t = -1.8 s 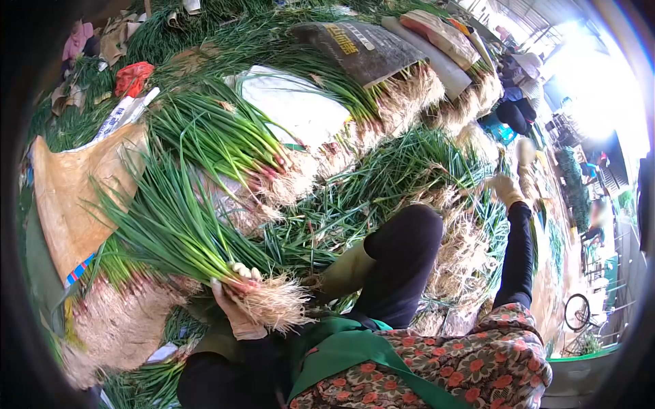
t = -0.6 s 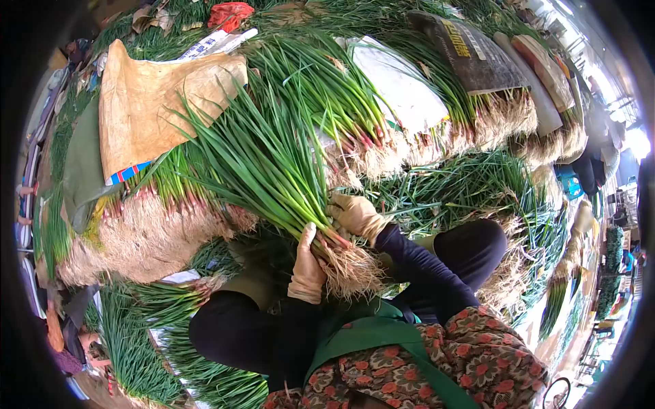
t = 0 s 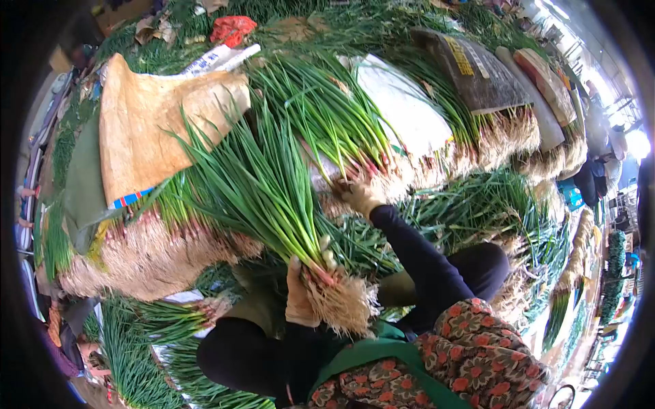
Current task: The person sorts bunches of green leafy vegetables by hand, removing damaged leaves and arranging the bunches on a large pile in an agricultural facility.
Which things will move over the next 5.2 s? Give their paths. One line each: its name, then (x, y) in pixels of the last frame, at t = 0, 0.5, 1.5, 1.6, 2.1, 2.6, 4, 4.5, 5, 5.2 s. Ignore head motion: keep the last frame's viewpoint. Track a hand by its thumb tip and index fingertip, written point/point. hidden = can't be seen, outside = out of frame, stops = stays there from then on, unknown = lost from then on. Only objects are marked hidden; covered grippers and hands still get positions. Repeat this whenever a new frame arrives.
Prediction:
large bunch of green onions: (274, 204) (278, 204) (273, 208) (269, 206) (281, 210) (282, 210) (269, 225) (162, 368) outside outside
left hand: (294, 257)/(322, 243) (300, 255)/(323, 248) (291, 256)/(319, 243) (290, 256)/(315, 242) (301, 253)/(320, 245) (310, 251)/(329, 245) (314, 254)/(330, 246) (214, 403)/(203, 377) outside/(180, 406) (231, 398)/(226, 392)
right hand: (351, 195)/(353, 186) (347, 242)/(335, 247) (332, 208)/(339, 203) (329, 213)/(338, 210) (314, 226)/(314, 230) (309, 193)/(317, 188) (315, 299)/(307, 256) (333, 354)/(319, 327) (327, 245)/(325, 249) (343, 257)/(341, 245)

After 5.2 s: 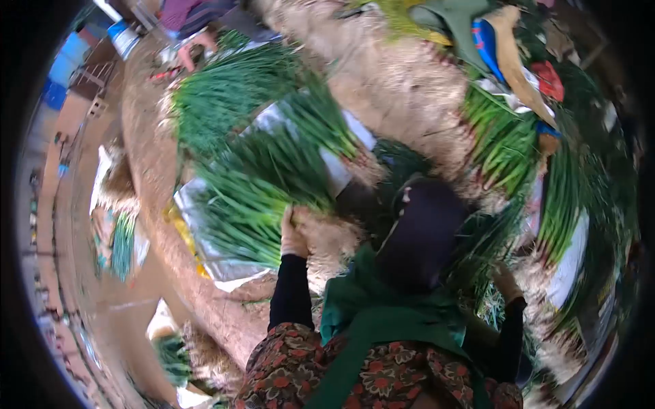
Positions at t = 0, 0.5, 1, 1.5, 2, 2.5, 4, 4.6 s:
bunch of green onions with splayed leaves: hidden hidden hidden (526, 219) (518, 228) (524, 226) (544, 236) (521, 218)
left hand: (300, 211)/(302, 204) (401, 231)/(398, 203) (549, 220)/(549, 206) (503, 250)/(503, 253) (504, 257)/(503, 267) (504, 255)/(506, 266) (519, 263)/(514, 266) (507, 244)/(514, 256)
right hand: (493, 269)/(495, 262) (450, 253)/(452, 244) (522, 250)/(519, 251) (489, 280)/(492, 272) (516, 245)/(510, 242) (489, 258)/(488, 254) (523, 262)/(517, 266) (501, 270)/(500, 271)

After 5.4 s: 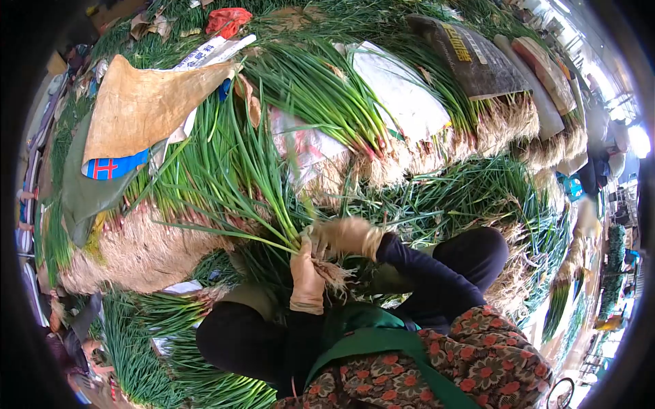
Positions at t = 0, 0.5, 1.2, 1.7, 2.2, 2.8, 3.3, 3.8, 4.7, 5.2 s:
bunch of green onions with splayed leaves: (274, 204) (283, 207) (267, 214) (279, 208) (267, 214) (252, 206) (258, 208) (271, 203) (280, 211) (284, 206)
left hand: (304, 237)/(311, 230) (307, 239)/(316, 237) (293, 240)/(297, 236) (305, 239)/(309, 236) (290, 241)/(291, 236) (275, 239)/(284, 232) (281, 238)/(288, 231) (304, 238)/(306, 238) (304, 245)/(311, 248) (315, 245)/(313, 238)
right hand: (334, 229)/(328, 225) (333, 207)/(337, 199) (319, 208)/(322, 197) (301, 206)/(297, 214) (353, 203)/(358, 202) (314, 237)/(318, 236) (292, 186)/(299, 180) (294, 221)/(293, 209) (314, 234)/(311, 232) (324, 223)/(337, 219)

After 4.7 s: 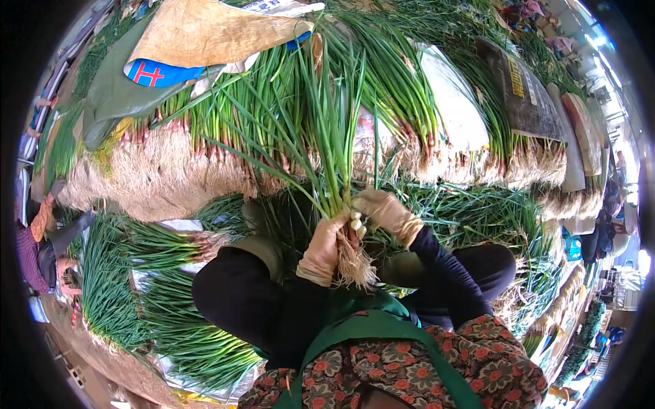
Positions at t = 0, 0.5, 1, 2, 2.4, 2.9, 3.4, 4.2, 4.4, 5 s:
bunch of green onions with splayed leaves: (332, 169) (329, 167) (334, 161) (286, 173) (305, 158) (317, 157) (322, 161) (331, 166) (337, 168) (329, 170)
left hand: (345, 209)/(352, 214) (349, 214)/(347, 207) (358, 215)/(362, 212) (310, 201)/(314, 200) (331, 197)/(335, 190) (340, 197)/(345, 198) (346, 202)/(346, 198) (358, 203)/(359, 205) (365, 214)/(359, 213) (350, 208)/(353, 210)
right hand: (359, 201)/(354, 199) (367, 195)/(378, 195) (356, 195)/(351, 191) (343, 151)/(354, 153) (359, 147)/(357, 151) (336, 179)/(339, 173) (365, 185)/(368, 182) (363, 188)/(364, 178) (355, 179)/(368, 177) (373, 194)/(379, 194)

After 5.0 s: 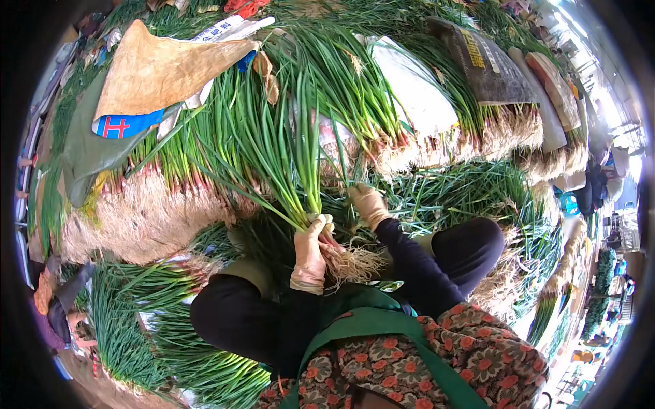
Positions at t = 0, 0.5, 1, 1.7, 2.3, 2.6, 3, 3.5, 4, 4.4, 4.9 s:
bunch of green onions with splayed leaves: (292, 184) (288, 181) (289, 184) (287, 183) (280, 179) (288, 182) (278, 174) (291, 180) (273, 176) (273, 163) (279, 163)
left hand: (319, 217)/(324, 218) (313, 214)/(323, 222) (321, 213)/(330, 211) (311, 214)/(322, 215) (313, 208)/(322, 206) (317, 208)/(329, 207) (306, 205)/(322, 206) (324, 216)/(333, 218) (305, 212)/(319, 213) (307, 200)/(317, 193) (318, 203)/(334, 200)
right hand: (344, 197)/(351, 196) (336, 198)/(340, 195) (342, 222)/(340, 212) (343, 195)/(351, 192) (373, 145)/(377, 135) (342, 222)/(338, 212) (346, 194)/(340, 185) (317, 182)/(310, 193) (334, 182)/(333, 180) (347, 67)/(347, 65) (352, 233)/(342, 231)

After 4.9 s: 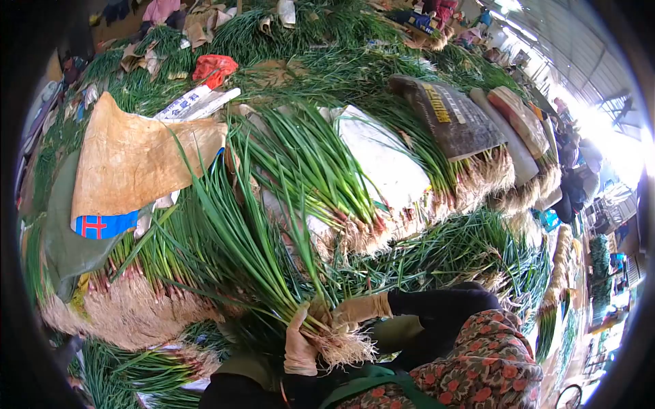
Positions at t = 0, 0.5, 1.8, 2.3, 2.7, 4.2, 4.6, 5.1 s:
bunch of green onions with splayed leaves: (261, 271) (273, 276) (268, 286) (276, 289) (276, 292) (282, 292) (287, 291) (285, 287)
left hand: (305, 311)/(320, 303) (318, 322)/(328, 322) (309, 317)/(315, 312) (310, 317)/(317, 307) (304, 322)/(313, 313) (309, 318)/(320, 310) (316, 319)/(322, 320) (303, 322)/(317, 331)
right hand: (341, 328)/(332, 326) (311, 306)/(314, 296) (340, 225)/(349, 219) (343, 326)/(338, 318) (323, 306)/(318, 300) (330, 317)/(329, 314) (310, 291)/(310, 292) (317, 296)/(319, 307)

